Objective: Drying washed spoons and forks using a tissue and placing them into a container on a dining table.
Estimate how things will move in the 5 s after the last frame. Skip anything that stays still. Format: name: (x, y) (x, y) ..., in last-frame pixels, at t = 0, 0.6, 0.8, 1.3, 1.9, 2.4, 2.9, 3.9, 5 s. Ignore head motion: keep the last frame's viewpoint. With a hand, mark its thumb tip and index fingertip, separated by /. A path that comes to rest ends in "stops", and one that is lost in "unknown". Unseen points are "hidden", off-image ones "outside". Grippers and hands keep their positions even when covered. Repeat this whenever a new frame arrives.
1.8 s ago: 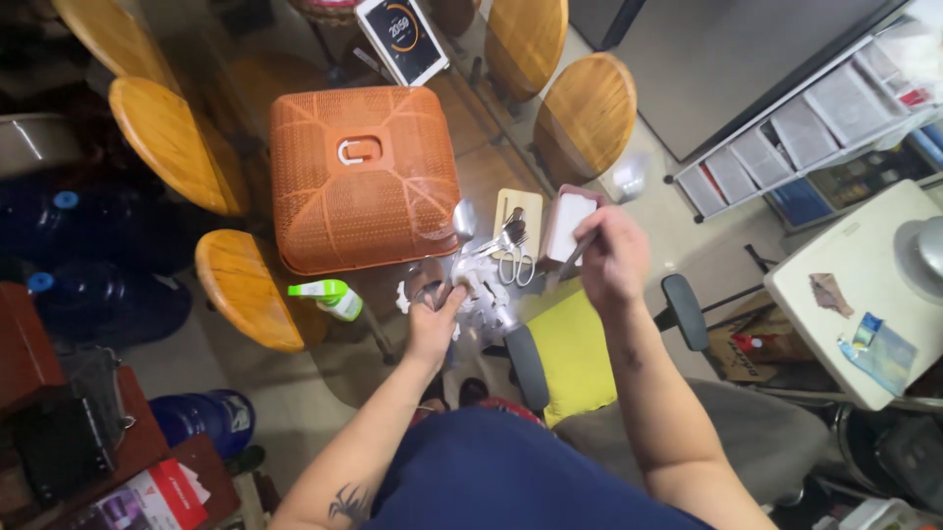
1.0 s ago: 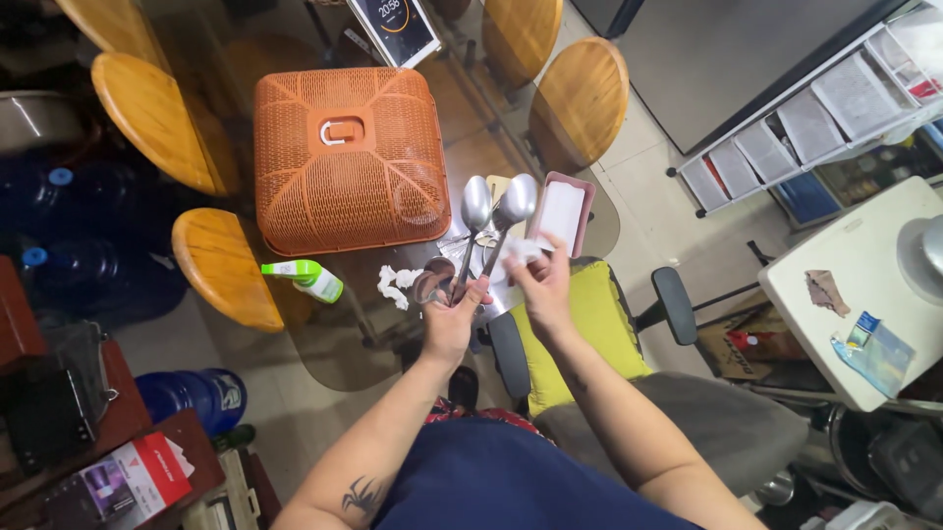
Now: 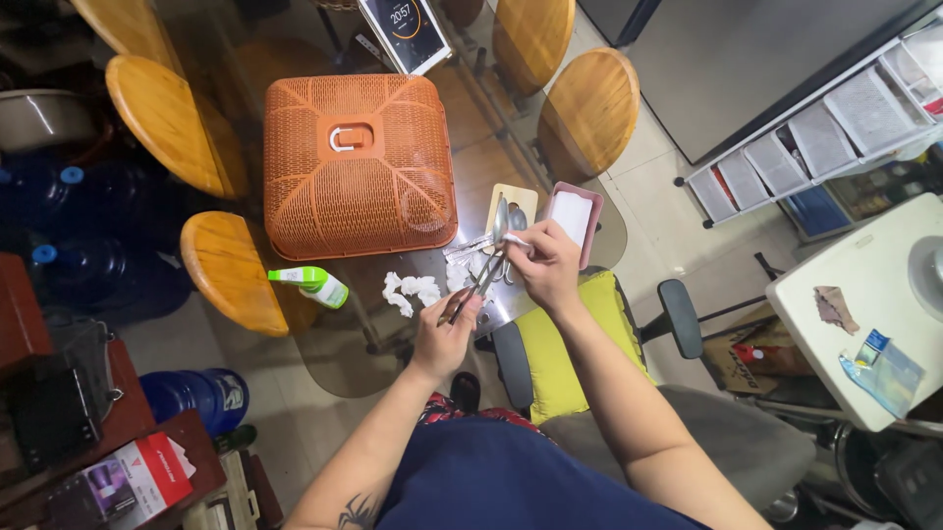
bunch of metal spoons and forks: (483, 274) (459, 268) (471, 270) (462, 283) (442, 281) (428, 292) (404, 367) (395, 271) (456, 266)
crumpled white tissue: (519, 244) (522, 232) (521, 252) (501, 273) (467, 302) (446, 316) (496, 276) hidden (555, 239)
left hand: (477, 302)/(480, 298) (451, 296)/(458, 302) (455, 299)/(464, 302) (457, 298)/(471, 313) (428, 281)/(433, 260) (414, 278)/(436, 283) (409, 321)/(402, 341) (403, 264)/(406, 277) (479, 265)/(486, 262)
right hand: (509, 245)/(509, 236) (526, 213)/(521, 214) (517, 225)/(508, 218) (500, 242)/(489, 250) (453, 284)/(466, 279) (438, 289)/(439, 287) (499, 251)/(492, 258) (527, 210)/(529, 209) (554, 215)/(564, 197)

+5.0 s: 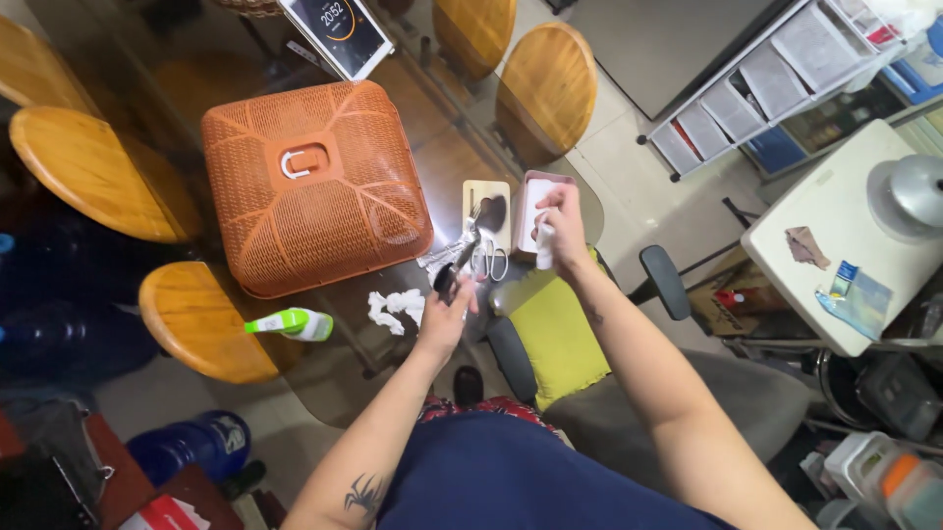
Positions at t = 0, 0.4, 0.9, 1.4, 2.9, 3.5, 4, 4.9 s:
bunch of metal spoons and forks: (446, 289) (463, 291) (453, 295) (473, 313) (460, 313) (430, 360) (396, 352) (388, 337)
crumpled white tissue: (544, 243) (518, 279) (494, 283) (527, 229) (530, 247) (461, 320) (427, 316) (507, 216)
metal spoon: (483, 225) (521, 228) (508, 227) (509, 242) (518, 266) hidden hidden hidden
left hand: (471, 284)/(477, 278) (482, 284)/(495, 281) (476, 289)/(482, 295) (489, 306)/(483, 297) (479, 314)/(483, 322) (453, 339)/(464, 353) (420, 342)/(435, 369) (405, 313)/(393, 324)
right hand: (539, 218)/(547, 198) (515, 285)/(515, 267) (507, 293)/(493, 280) (531, 246)/(529, 228) (532, 256)/(521, 240) (446, 332)/(449, 305) (436, 326)/(411, 306) (504, 217)/(507, 208)

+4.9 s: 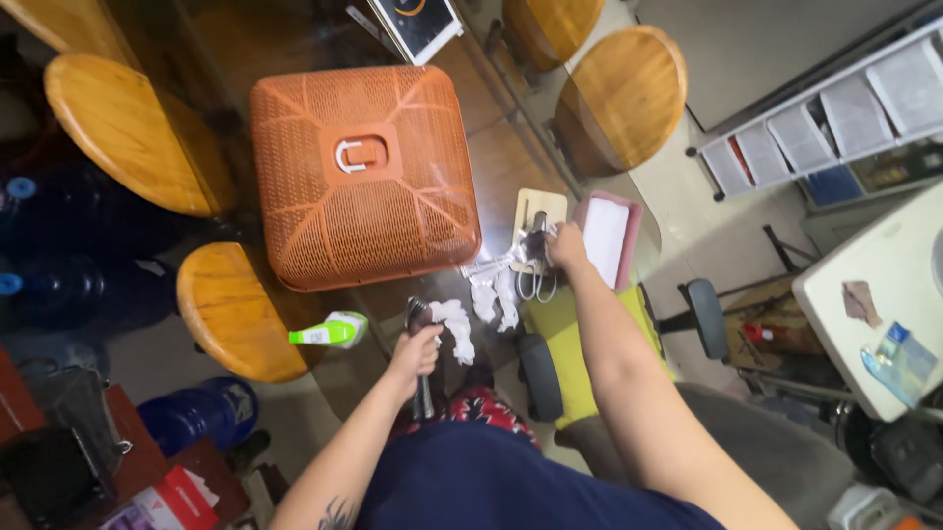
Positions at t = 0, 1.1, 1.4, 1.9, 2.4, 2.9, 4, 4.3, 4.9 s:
bunch of metal spoons and forks: (420, 353) (446, 354) (449, 326) (506, 333) (495, 335) (496, 350) (486, 364) (490, 380) (495, 356)
crumpled white tissue: (553, 231) (600, 219) (625, 227) (619, 266) (558, 347) (523, 336) (513, 340) (548, 304) (577, 300)
metal spoon: (532, 246) (570, 225) (588, 235) (571, 271) (544, 254) (563, 269) (563, 282) (566, 288) (521, 300)
left hand: (440, 329)/(427, 341) (454, 331)/(463, 345) (471, 319)/(472, 328) (531, 341)/(533, 332) (525, 340)/(523, 334) (514, 353)/(509, 338) (502, 365)/(502, 357) (499, 379)/(505, 370) (511, 359)/(514, 370)
right hand: (550, 231)/(554, 222) (598, 211)/(605, 214) (624, 220)/(622, 214) (600, 262)/(603, 253) (581, 328)/(542, 325) (534, 348)/(535, 325) (511, 351)/(510, 344) (548, 308)/(543, 298) (572, 307)/(586, 301)

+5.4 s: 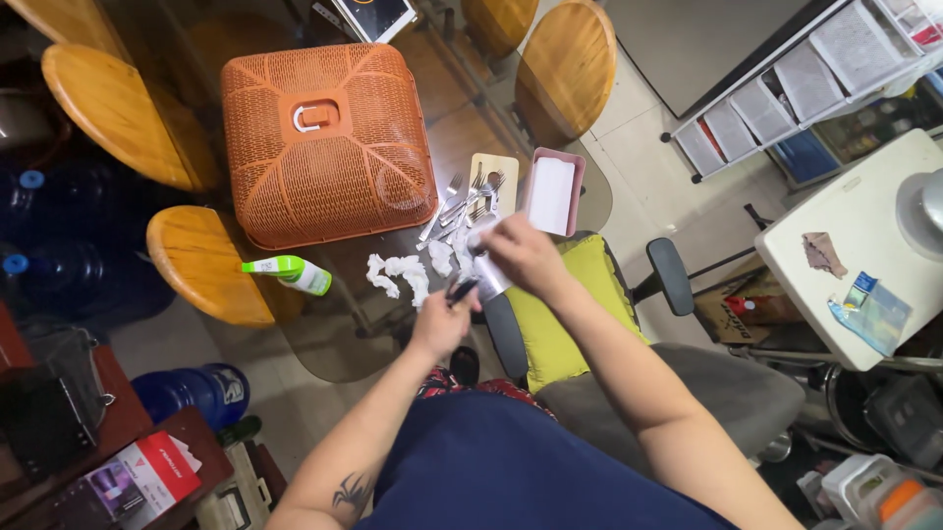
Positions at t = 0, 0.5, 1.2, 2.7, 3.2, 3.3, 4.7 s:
bunch of metal spoons and forks: (458, 294) (467, 306) (481, 320) (390, 310) (380, 325) (378, 323) (436, 276)
crumpled white tissue: (480, 237) (524, 217) (529, 260) (474, 241) (486, 193) (487, 196) (495, 249)
metal spoon: (477, 247) (506, 248) (513, 265) hidden hidden hidden hidden
left hand: (474, 292)/(474, 311) (492, 301)/(491, 322) (501, 312)/(502, 331) (402, 304)/(385, 311) (393, 332)/(375, 341) (391, 333)/(377, 339) (457, 278)/(467, 282)
right hand: (492, 249)/(482, 239) (523, 225)/(523, 208) (542, 263)/(532, 253) (480, 244)/(474, 233) (477, 197)/(494, 200) (482, 199)/(496, 202) (472, 248)/(479, 256)

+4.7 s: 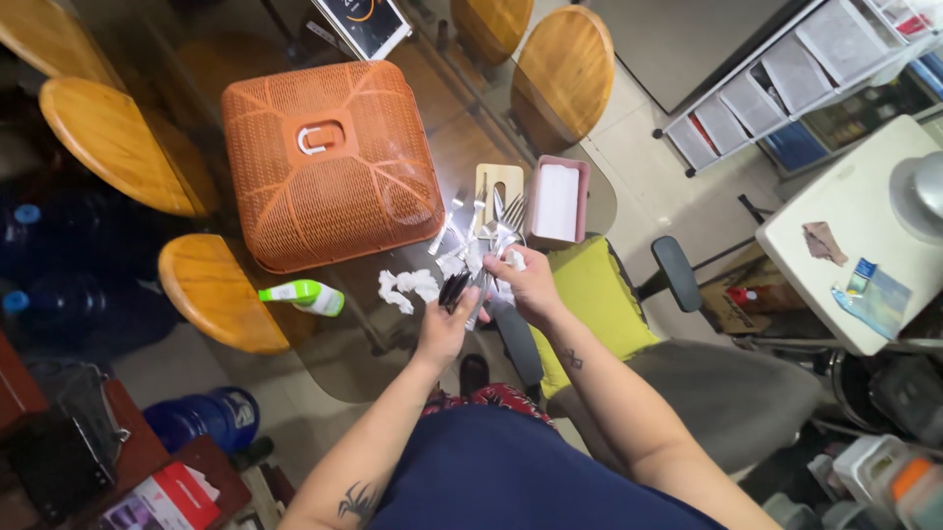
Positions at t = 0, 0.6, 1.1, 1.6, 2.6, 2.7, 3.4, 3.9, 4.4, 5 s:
bunch of metal spoons and forks: (454, 291) (470, 299) (447, 302) (422, 303) (434, 308) (438, 314) (432, 316) (447, 318) (463, 318) (447, 327)
crumpled white tissue: (511, 261) (508, 310) (484, 300) (471, 318) (488, 253) (494, 225) (517, 256) (575, 236) (542, 235) (504, 232)
pair of metal forks: (501, 236) (518, 241) (488, 234) (482, 238) (470, 253) (475, 253) (500, 251) (510, 260) (535, 251) (496, 281)
left hand: (475, 292)/(484, 295) (484, 300)/(491, 305) (464, 291)/(475, 296) (450, 289)/(454, 306) (456, 302)/(469, 303) (458, 310)/(459, 328) (461, 309)/(473, 314) (474, 314)/(479, 313) (481, 325)/(484, 329) (470, 327)/(478, 314)
right hand: (489, 261)/(496, 268) (504, 322)/(507, 306) (490, 325)/(486, 306) (490, 324)/(481, 298) (486, 263)/(486, 247) (500, 238)/(501, 223) (539, 256)/(525, 253) (587, 241)/(581, 225) (494, 329)/(484, 317) (517, 259)/(501, 242)

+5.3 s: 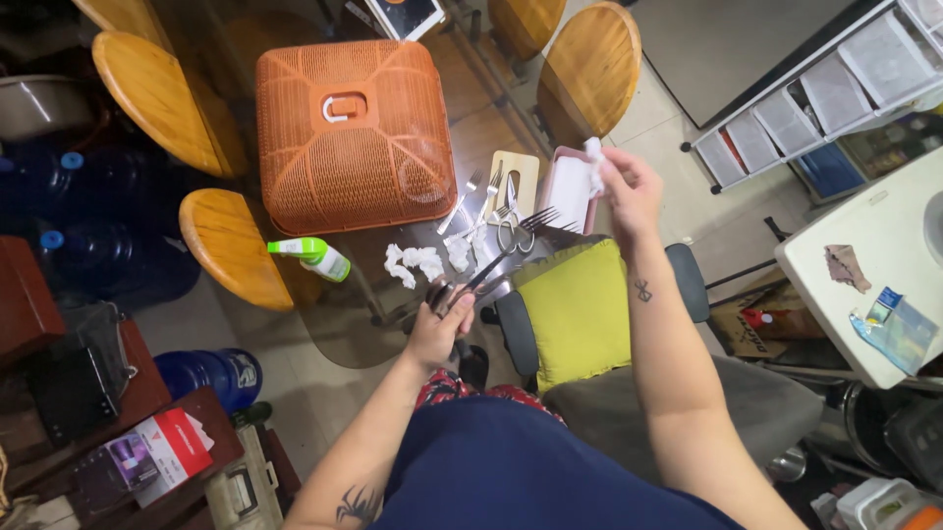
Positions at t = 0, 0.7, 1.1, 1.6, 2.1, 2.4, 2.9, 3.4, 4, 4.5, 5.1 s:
bunch of metal spoons and forks: (443, 300) (453, 310) (452, 307) (450, 299) (442, 301) (431, 310) (408, 298) (410, 297) (386, 281) stops
crumpled white tissue: (595, 165) (479, 295) (487, 303) (516, 273) (541, 238) (551, 230) (471, 222) (422, 255) (507, 223) (502, 215) (498, 211)
pair of metal forks: (516, 247) (518, 260) (514, 261) (516, 257) (502, 259) (477, 247) (452, 220) hidden hidden hidden hidden
metal fork: (491, 193) (491, 193) (491, 193) (491, 193) (491, 193) (491, 193) (491, 193) (491, 193) (491, 193) (500, 185) (486, 165)
left hand: (469, 297)/(481, 295) (473, 298)/(477, 276) (471, 298)/(476, 277) (471, 299)/(478, 300) (457, 296)/(467, 304) (445, 297)/(459, 305) (419, 277)/(446, 297) (414, 268)/(431, 280) (380, 251)/(395, 264) (390, 255)/(387, 274) (399, 261)/(396, 271)
right hand: (602, 165)/(599, 153) (485, 298)/(474, 285) (491, 299)/(481, 281) (522, 268)/(516, 258) (556, 229)/(548, 226) (567, 218)/(556, 209) (452, 212)/(443, 216) (406, 255)/(403, 253) (496, 220)/(506, 235) (490, 216)/(506, 227) (489, 205)/(495, 207)

